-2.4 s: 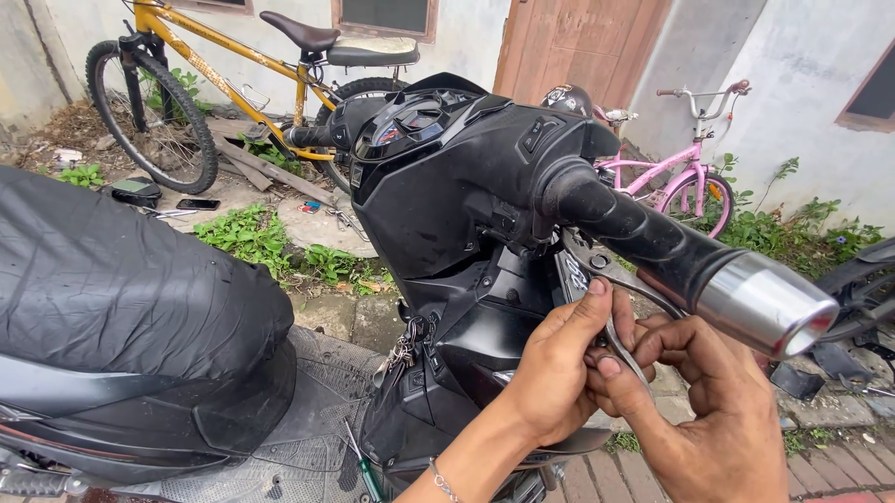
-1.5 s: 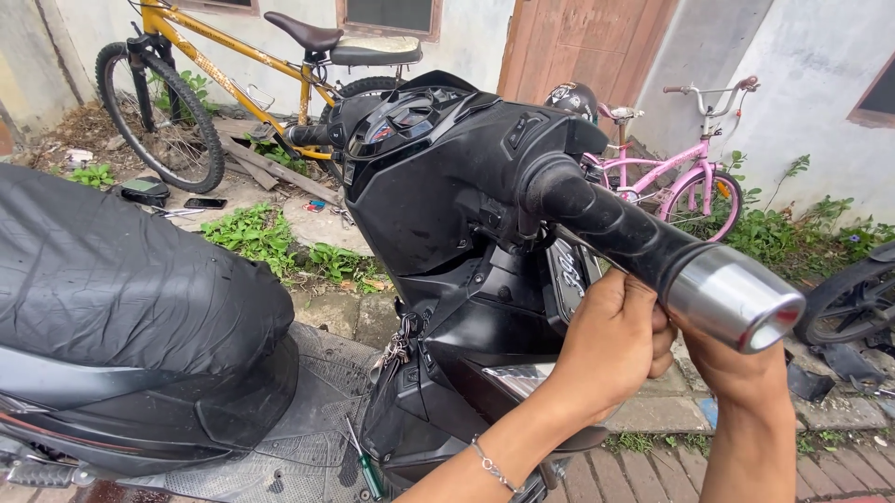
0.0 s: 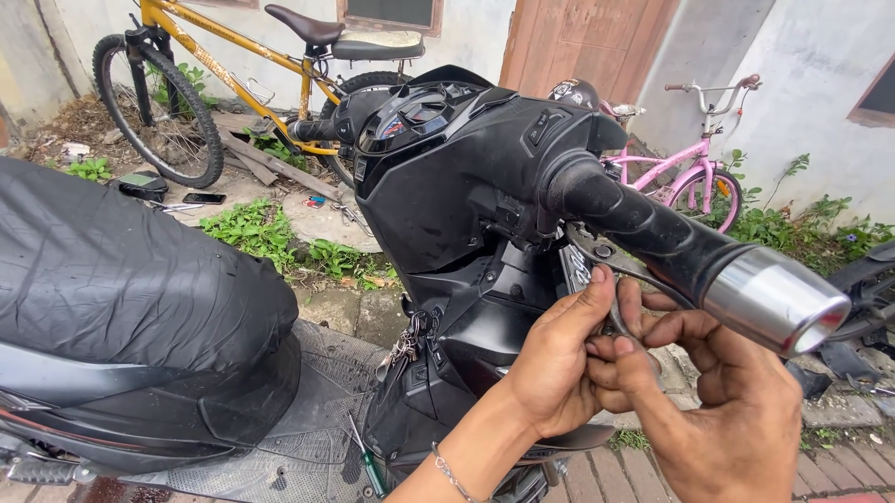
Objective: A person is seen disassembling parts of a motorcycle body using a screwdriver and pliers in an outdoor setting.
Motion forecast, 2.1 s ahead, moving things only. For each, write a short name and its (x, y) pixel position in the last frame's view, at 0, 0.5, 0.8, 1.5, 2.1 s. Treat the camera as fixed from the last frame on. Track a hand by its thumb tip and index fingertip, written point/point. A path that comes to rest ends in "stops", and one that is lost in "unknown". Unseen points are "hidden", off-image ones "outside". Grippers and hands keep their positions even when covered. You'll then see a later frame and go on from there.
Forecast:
metal slip-joint pliers: (620, 272) (606, 260) (611, 266) (625, 284) (615, 274)
left hand: (603, 265)/(624, 329) (663, 268)/(649, 311) (660, 269)/(675, 296) (608, 285)/(628, 343) (603, 269)/(623, 331)
right hand: (627, 347)/(653, 342) (684, 324)/(701, 267) (696, 336)/(713, 265) (619, 363)/(653, 355) (619, 335)/(642, 343)

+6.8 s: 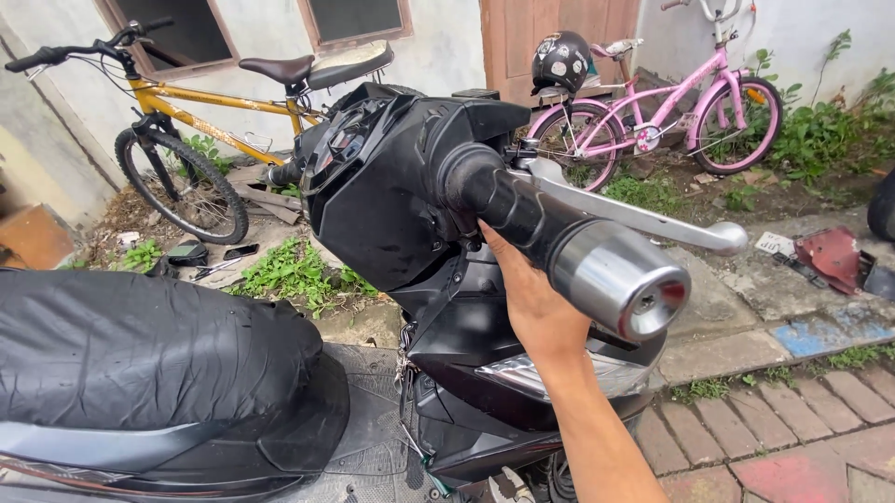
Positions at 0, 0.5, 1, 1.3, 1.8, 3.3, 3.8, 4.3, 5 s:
metal slip-joint pliers: hidden hidden (532, 413) (550, 335) (532, 310) (505, 269) (510, 262) (532, 267) (535, 279)
right hand: (505, 254)/(488, 214) (540, 226)/(531, 251) outside/(578, 390) (624, 393)/(608, 357) (628, 319)/(627, 301) (470, 342)/(601, 288) (491, 319)/(612, 277) (502, 309)/(613, 272) (532, 299)/(629, 253)

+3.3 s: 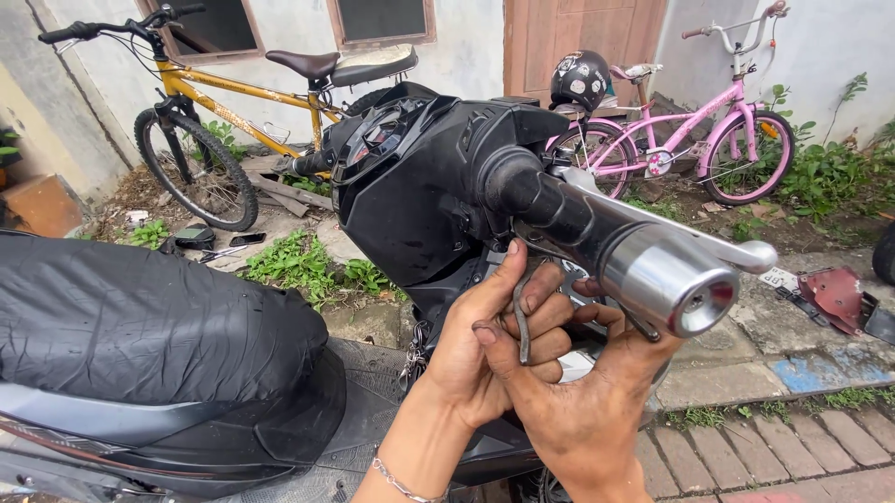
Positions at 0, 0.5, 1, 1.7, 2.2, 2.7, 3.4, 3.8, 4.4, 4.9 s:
metal slip-joint pliers: (538, 265) (544, 259) (565, 266) (566, 278) (574, 276) (580, 275) (573, 265) (571, 282) (554, 306) (561, 345)
left hand: (519, 243)/(523, 307) (527, 237)/(527, 300) (498, 385)/(500, 440) (500, 440)/(480, 485) (502, 471)/outside (520, 481)/outside (537, 497)/outside unknown
right hand: (496, 335)/(632, 292) (521, 313)/(645, 280) (531, 304)/(645, 276) (562, 297)/(661, 259) (582, 293)/(648, 260) (605, 290)/(676, 249) (617, 296)/(687, 228) (594, 321)/(691, 264) (544, 354)/(613, 358) (603, 460)/(615, 411)

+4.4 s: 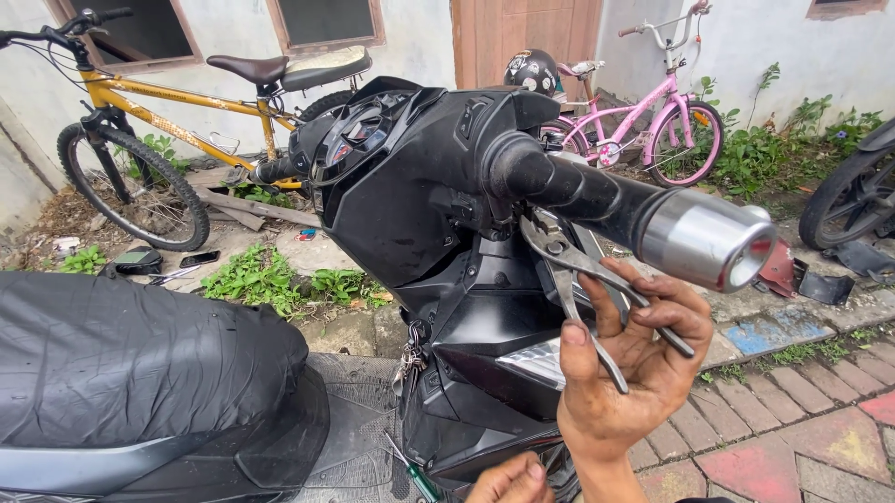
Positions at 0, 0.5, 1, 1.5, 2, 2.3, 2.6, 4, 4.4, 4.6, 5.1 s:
metal slip-joint pliers: (580, 277) (588, 316) (583, 281) (585, 274) (574, 274) (578, 275) (580, 277) (647, 212) (663, 219) (672, 226) (660, 221)
left hand: (533, 452)/(528, 482) (583, 335)/(598, 360) (585, 297)/(575, 328) (593, 273)/(591, 300) (577, 271)/(571, 301) (577, 267)/(578, 296) (582, 265)/(582, 296) (579, 253)/(601, 276) (581, 263)/(612, 224) (623, 270)/(615, 212) (628, 236)/(618, 205)
right hand: (578, 325)/(644, 321) (649, 419)/(650, 372) (684, 313)/(675, 300) (691, 308)/(677, 309) (683, 279)/(668, 274) (681, 288)/(669, 274) (684, 305)/(676, 270) (635, 284)/(688, 233) (624, 277)/(685, 237) (666, 270)/(686, 224) (650, 264)/(682, 212)

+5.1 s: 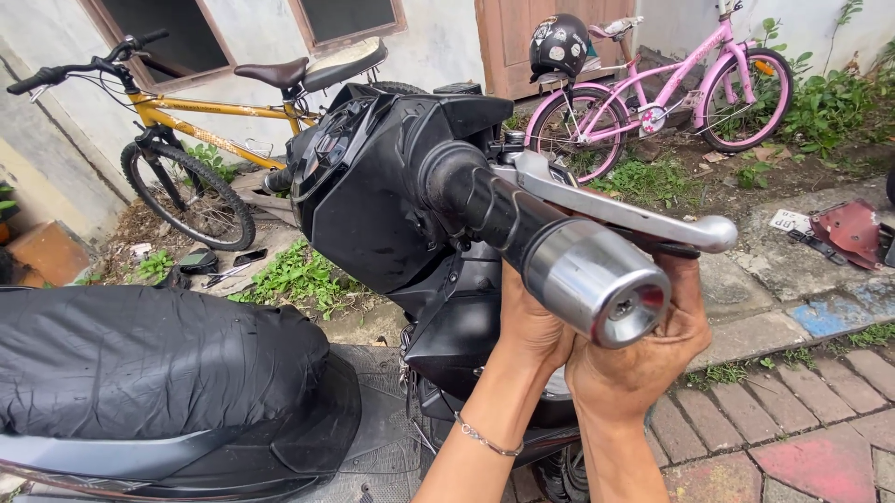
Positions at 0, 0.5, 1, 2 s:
metal slip-joint pliers: (622, 232) (647, 286) (678, 257) outside
left hand: (583, 252)/(591, 208) (502, 280)/(515, 263) (661, 233)/(658, 232) outside
right hand: (595, 292)/(650, 220) (600, 279)/(635, 207) (642, 226)/(635, 228) outside

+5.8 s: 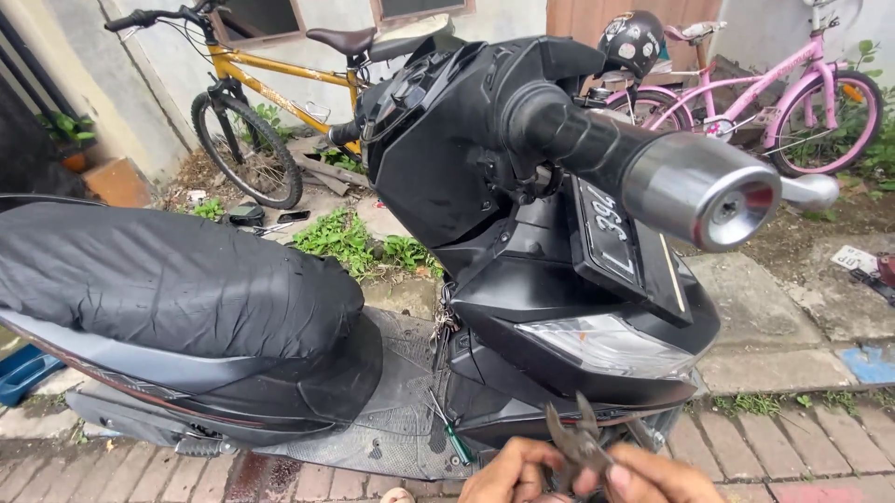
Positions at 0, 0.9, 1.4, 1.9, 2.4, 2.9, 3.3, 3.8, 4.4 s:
metal slip-joint pliers: (585, 458) (562, 252) (567, 239) (565, 230) (565, 226) (567, 228) (571, 228) (576, 231) (585, 226)
left hand: (572, 490)/(554, 469) (552, 285)/(577, 330) (566, 273)/(589, 318) (569, 262)/(590, 308) (567, 256)/(589, 304) (571, 255)/(587, 303) (574, 252)/(592, 294) (548, 260)/(568, 292) (594, 249)/(595, 202)
right hand: (605, 469)/(584, 494) (639, 279)/(601, 253) (639, 269)/(599, 244) (641, 267)/(606, 232) (575, 345)/(623, 259) (569, 328)/(656, 243) (583, 304)/(674, 238) (588, 287)/(681, 229) (626, 266)/(721, 209)

